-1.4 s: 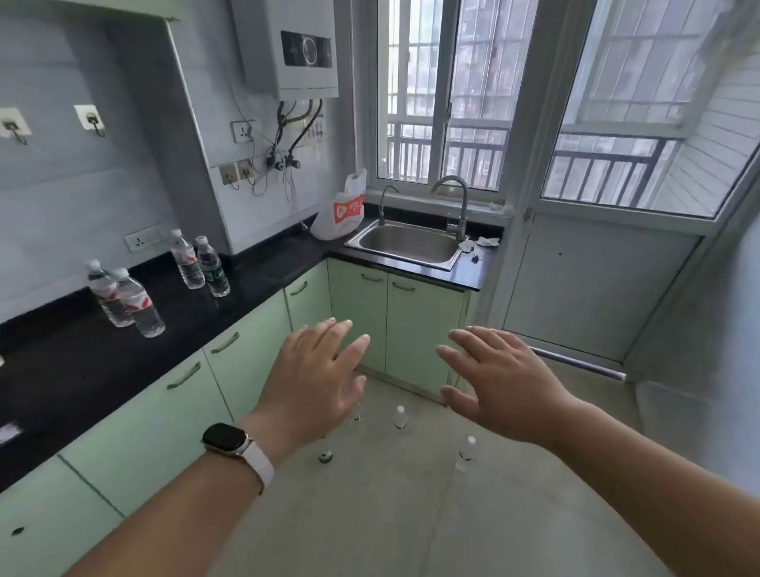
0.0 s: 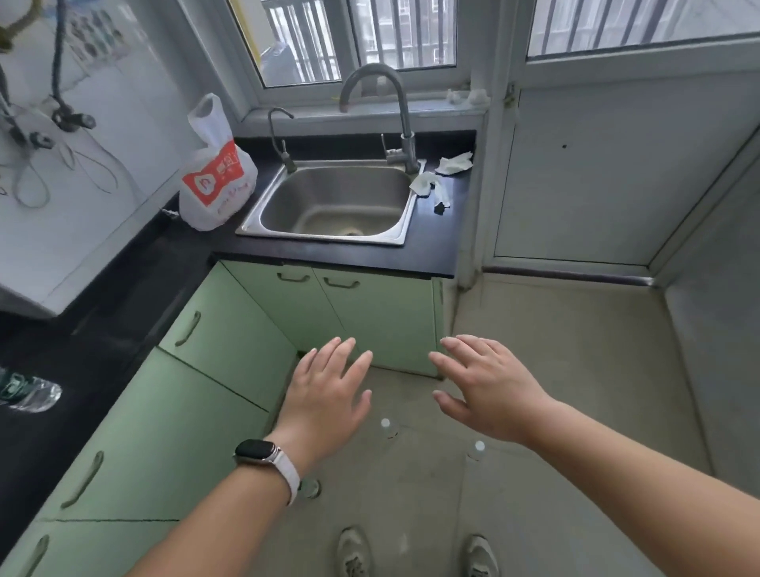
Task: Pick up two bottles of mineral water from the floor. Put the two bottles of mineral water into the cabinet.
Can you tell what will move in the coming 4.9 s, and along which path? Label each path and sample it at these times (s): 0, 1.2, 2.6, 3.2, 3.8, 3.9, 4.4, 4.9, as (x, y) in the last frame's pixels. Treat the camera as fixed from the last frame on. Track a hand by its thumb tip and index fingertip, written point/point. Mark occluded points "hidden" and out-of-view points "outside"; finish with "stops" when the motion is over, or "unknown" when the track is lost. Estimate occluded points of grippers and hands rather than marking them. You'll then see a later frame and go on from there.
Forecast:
clear water bottle with white cap and red label: (388, 429) (388, 429) (396, 408) (352, 355) (218, 329) (200, 327) (127, 304) (66, 386)
clear water bottle with white cap and red label: (475, 453) (475, 453) (462, 415) (411, 347) (275, 309) (254, 304) (191, 268) (126, 326)
left hand: (362, 394)/(359, 366) (383, 439)/(375, 420) (403, 417)/(393, 403) (361, 366)/(349, 348) (234, 334)/(214, 314) (214, 330)/(194, 309) (146, 299)/(116, 291) (87, 369)/(44, 383)
right hand: (440, 394)/(442, 363) (460, 451)/(478, 440) (451, 418)/(469, 407) (397, 354)/(417, 333) (261, 321)/(279, 286) (240, 316)/(255, 280) (178, 280)/(177, 241) (116, 337)/(95, 307)

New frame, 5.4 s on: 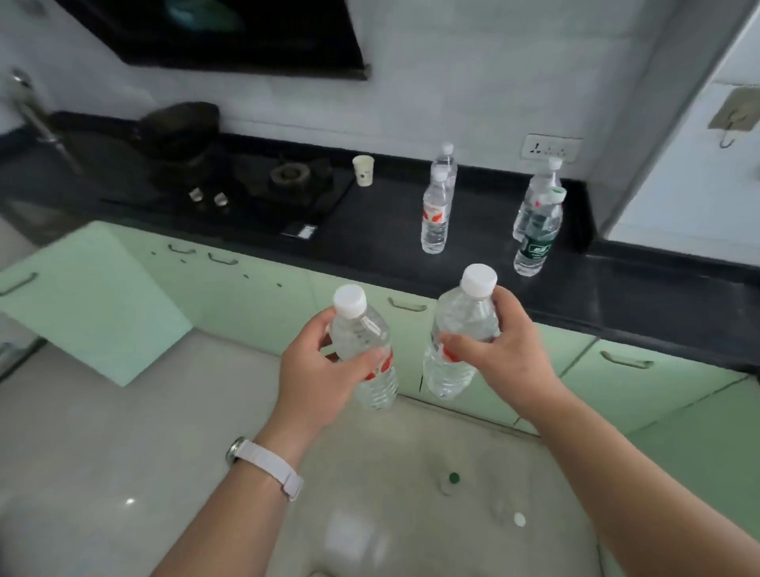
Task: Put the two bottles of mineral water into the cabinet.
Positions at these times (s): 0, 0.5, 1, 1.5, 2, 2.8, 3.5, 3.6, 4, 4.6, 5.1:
clear water bottle with white cap and red label: (365, 349) (48, 361) outside outside outside outside outside outside outside outside outside
clear water bottle with white cap and red label: (460, 333) (131, 315) (4, 300) outside outside outside outside outside outside outside (1, 228)
left hand: (384, 351)/(360, 319) (105, 360)/(79, 330) outside outside outside outside outside outside outside outside outside/(3, 227)
right hand: (443, 339)/(465, 292) (149, 321)/(160, 277) (25, 315)/(30, 279) outside outside outside outside outside outside outside (8, 236)/(30, 230)

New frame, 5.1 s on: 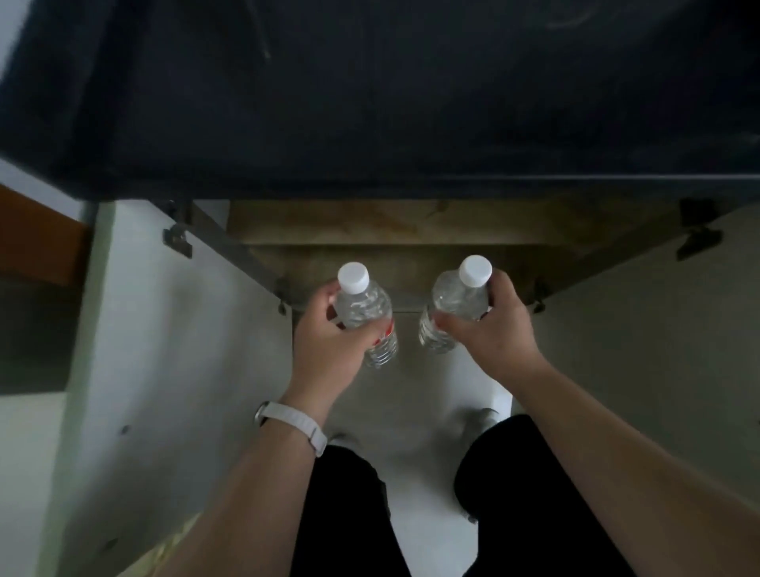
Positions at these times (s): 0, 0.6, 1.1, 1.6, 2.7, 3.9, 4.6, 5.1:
clear water bottle with white cap and red label: (368, 316) (384, 300) (371, 246) (361, 209) (354, 161) (352, 147) hidden hidden
clear water bottle with white cap and red label: (452, 306) (421, 294) (429, 248) (440, 203) (437, 148) (429, 140) hidden hidden
left hand: (392, 319)/(356, 287) (389, 295)/(375, 270) (371, 229)/(357, 207) (367, 189)/(350, 166) (367, 187)/(343, 160) (362, 229)/(352, 200) (361, 309)/(351, 283) (528, 271)/(495, 210)
right hand: (435, 315)/(468, 275) (409, 296)/(428, 263) (420, 243)/(435, 215) (426, 188)/(445, 158) (414, 185)/(433, 155) (420, 206)/(428, 180) (413, 308)/(417, 289) (660, 306)/(623, 263)

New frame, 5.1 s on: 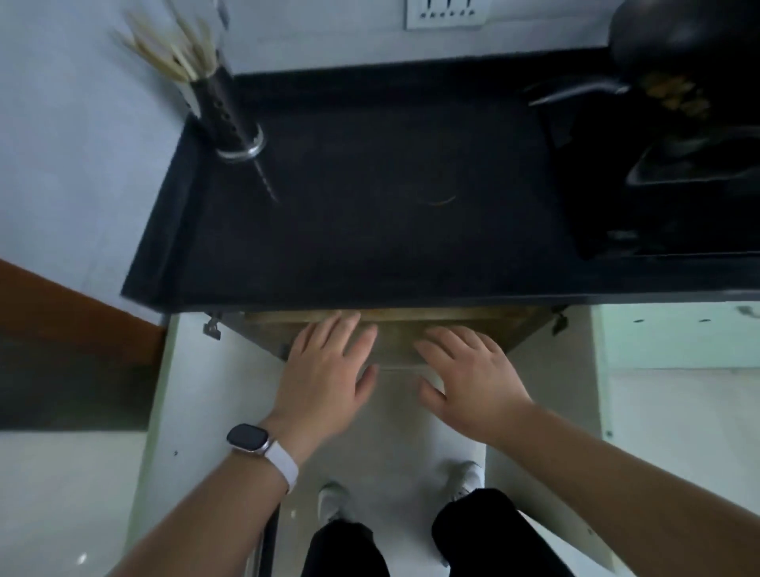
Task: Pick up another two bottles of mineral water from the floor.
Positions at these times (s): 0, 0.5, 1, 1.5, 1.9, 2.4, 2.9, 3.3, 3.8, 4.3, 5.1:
left hand: (368, 364)/(363, 332) (575, 298)/(564, 241) outside outside outside unknown
right hand: (422, 381)/(427, 357) (664, 317)/(652, 267) outside outside outside unknown

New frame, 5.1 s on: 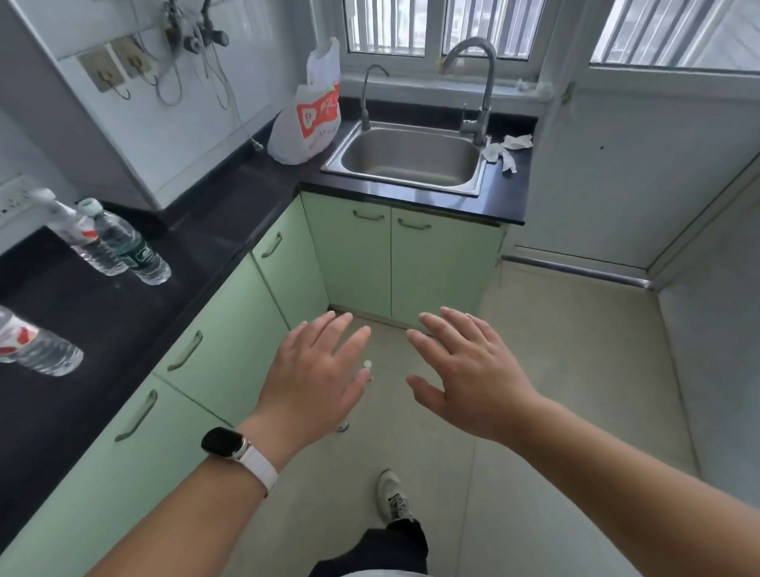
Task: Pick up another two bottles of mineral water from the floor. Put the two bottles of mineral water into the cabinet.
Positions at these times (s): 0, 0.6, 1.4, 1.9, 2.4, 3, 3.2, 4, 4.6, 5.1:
small water bottle with green cap: (343, 425) (343, 425) (343, 425) (343, 425) (343, 425) (337, 420) (336, 421) (334, 410) (283, 398) (168, 472)
larger water bottle with white cap and red label: (368, 371) (368, 371) (368, 371) (368, 371) (368, 371) (369, 371) (366, 371) (350, 361) (314, 341) (224, 368)
left hand: (360, 368)/(356, 333) (357, 247)/(354, 227) (336, 268)/(320, 267) (326, 337)/(315, 332) (340, 400)/(329, 401) (347, 418)/(331, 420) (347, 415)/(330, 418) (344, 403)/(328, 407) (295, 386)/(276, 395) (191, 452)/(155, 465)
right hand: (414, 378)/(420, 339) (396, 258)/(398, 233) (365, 253)/(351, 245) (356, 322)/(347, 316) (366, 369)/(359, 352) (370, 382)/(366, 365) (366, 382)/(363, 365) (351, 373)/(348, 357) (315, 356)/(311, 338) (222, 387)/(214, 358)

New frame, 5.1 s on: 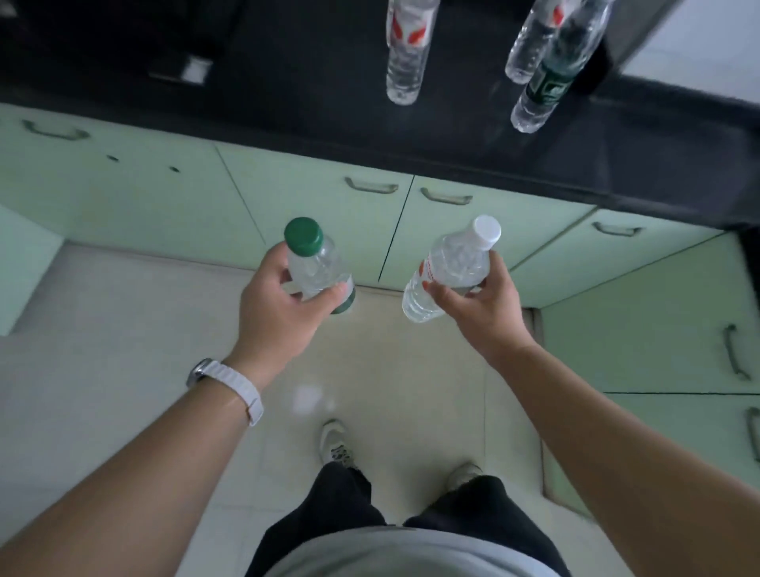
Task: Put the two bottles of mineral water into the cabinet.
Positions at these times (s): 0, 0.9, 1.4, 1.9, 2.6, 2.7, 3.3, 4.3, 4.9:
small water bottle with green cap: (321, 268) outside outside hidden hidden hidden hidden hidden outside
larger water bottle with white cap and red label: (449, 271) outside outside outside outside outside outside outside outside
left hand: (345, 284)/(322, 257) (166, 82)/(103, 34) outside outside unknown
right hand: (426, 282)/(457, 251) (272, 16)/outside (26, 1)/outside outside outside outside unknown

